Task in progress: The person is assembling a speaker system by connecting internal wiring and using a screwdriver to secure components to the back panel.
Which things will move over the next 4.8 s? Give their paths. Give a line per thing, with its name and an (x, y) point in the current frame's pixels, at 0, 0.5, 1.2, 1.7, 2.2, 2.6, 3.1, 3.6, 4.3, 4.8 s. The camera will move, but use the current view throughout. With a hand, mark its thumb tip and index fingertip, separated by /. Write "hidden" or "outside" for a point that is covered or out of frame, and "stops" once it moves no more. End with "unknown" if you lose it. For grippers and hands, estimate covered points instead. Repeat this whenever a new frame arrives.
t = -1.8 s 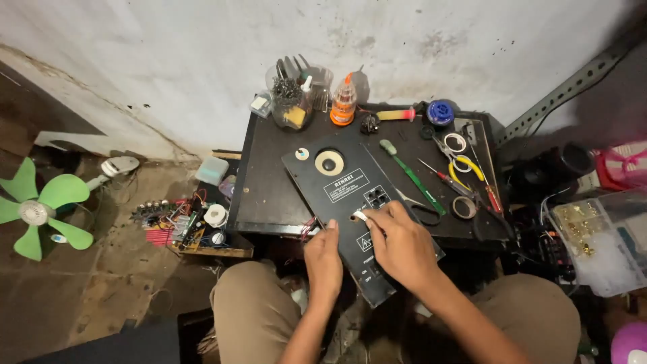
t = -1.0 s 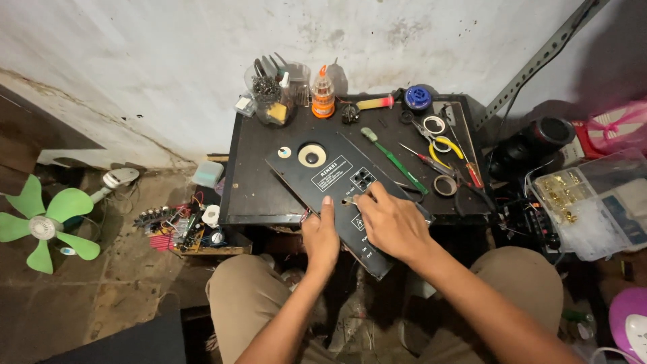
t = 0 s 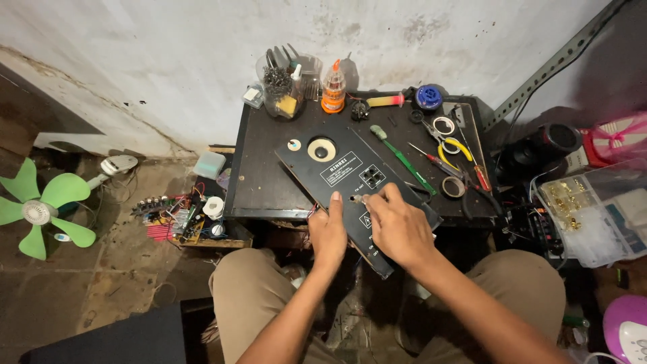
black speaker back panel: (354, 195) (354, 195) (355, 195) (355, 195) (354, 196) (351, 195) (339, 193) (341, 189) (344, 179) (343, 177)
slim metal utility knife: (366, 201) (363, 202) (364, 206) (363, 206) (363, 208) (418, 192) (442, 199) (442, 195) (434, 172) (373, 191)
left hand: (339, 199)/(347, 220) (339, 199)/(348, 219) (339, 200)/(348, 223) (338, 201)/(350, 224) (338, 201)/(349, 224) (335, 211)/(347, 226) (342, 212)/(361, 242) (327, 224)/(318, 255) (330, 207)/(256, 162) (338, 208)/(282, 145)
right hand: (372, 210)/(368, 208) (371, 212)/(366, 212) (369, 212)/(365, 208) (370, 214)/(364, 209) (369, 216)/(367, 211) (416, 202)/(417, 196) (418, 202)/(426, 188) (420, 198)/(427, 183) (416, 176)/(422, 164) (375, 192)/(376, 188)

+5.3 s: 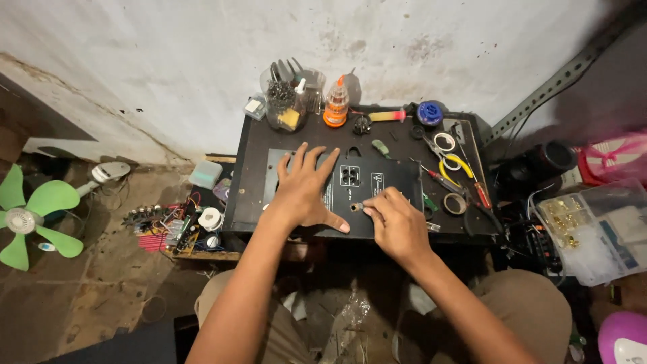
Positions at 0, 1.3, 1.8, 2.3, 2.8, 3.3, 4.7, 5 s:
right hand: (366, 211)/(366, 209) (364, 213)/(365, 214) (367, 219)/(368, 223) (371, 214)/(368, 209) (365, 219)/(362, 217) stops

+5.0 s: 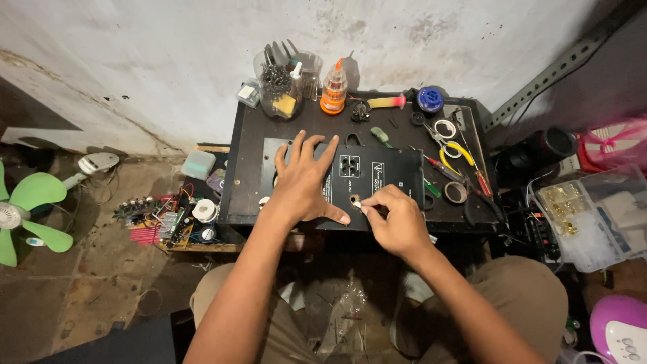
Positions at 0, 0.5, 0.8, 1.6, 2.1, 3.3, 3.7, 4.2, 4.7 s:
left hand: (348, 227)/(334, 140) (348, 227)/(334, 141) (349, 227)/(335, 141) (349, 228)/(334, 140) (349, 227)/(334, 140) (353, 187)/(333, 141) stops
right hand: (366, 209)/(364, 205) (362, 215)/(360, 211) (368, 202)/(365, 199) (368, 209)/(366, 206) (369, 207)/(366, 203) (372, 216)/(368, 211) (370, 212)/(367, 210) (369, 209)/(375, 216) (368, 211)/(370, 214)

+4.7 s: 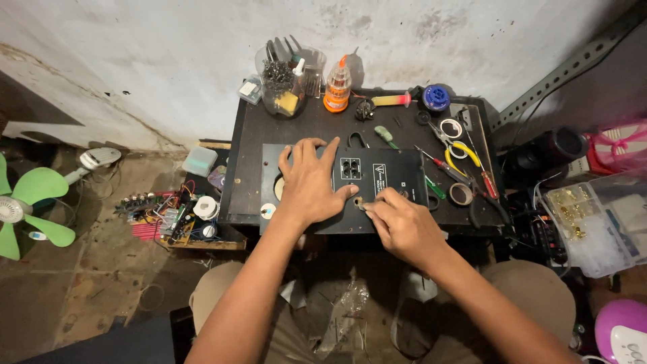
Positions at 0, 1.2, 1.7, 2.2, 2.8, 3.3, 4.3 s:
black speaker back panel: (345, 187) (343, 187) (343, 188) (341, 188) (344, 188) (344, 184) (334, 174)
slim metal utility knife: (367, 208) (373, 201) (385, 216) (389, 222) (387, 235) (416, 216) (369, 196)
left hand: (355, 189)/(335, 142) (354, 188)/(336, 141) (353, 188)/(333, 142) (352, 182)/(332, 143) (350, 153)/(327, 141) (349, 150)/(334, 151) (343, 147)/(320, 137)
right hand: (370, 213)/(372, 216) (363, 202)/(363, 192) (383, 220)/(378, 216) (384, 225)/(365, 214) (372, 234)/(364, 228) (405, 216)/(399, 229) (372, 207)/(372, 198)

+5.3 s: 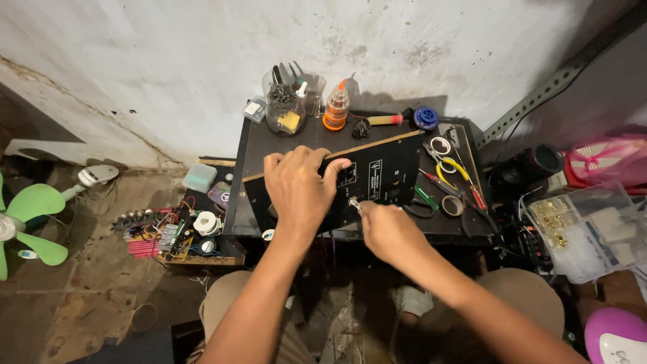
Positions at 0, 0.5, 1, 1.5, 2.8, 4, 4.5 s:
right hand: (367, 217)/(363, 218) (376, 219)/(368, 202) (363, 215)/(355, 215) (378, 219)/(369, 204) (363, 211)/(356, 217) (363, 216)/(361, 221) (365, 214)/(365, 220)

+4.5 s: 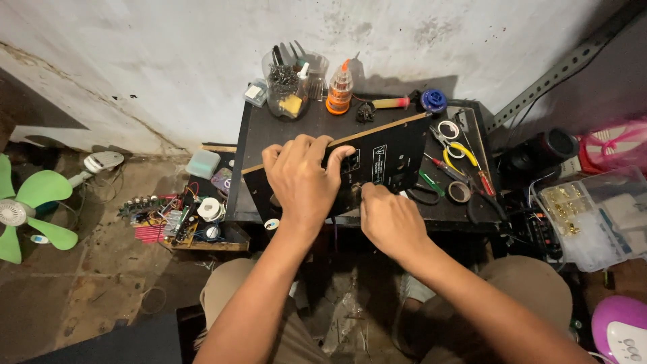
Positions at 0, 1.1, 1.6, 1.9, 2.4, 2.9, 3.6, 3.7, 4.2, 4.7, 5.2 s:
slim metal utility knife: (362, 191) (372, 241) (367, 241) (370, 241) (364, 192) stops
right hand: (368, 199)/(368, 205) (355, 195)/(350, 201) (354, 199)/(345, 201) (360, 200)/(350, 203) (366, 195)/(366, 198) (360, 199)/(352, 212) (366, 195)/(359, 202) (366, 196)/(363, 201) (358, 202)/(349, 212) (363, 196)/(367, 201) (364, 196)/(361, 209)

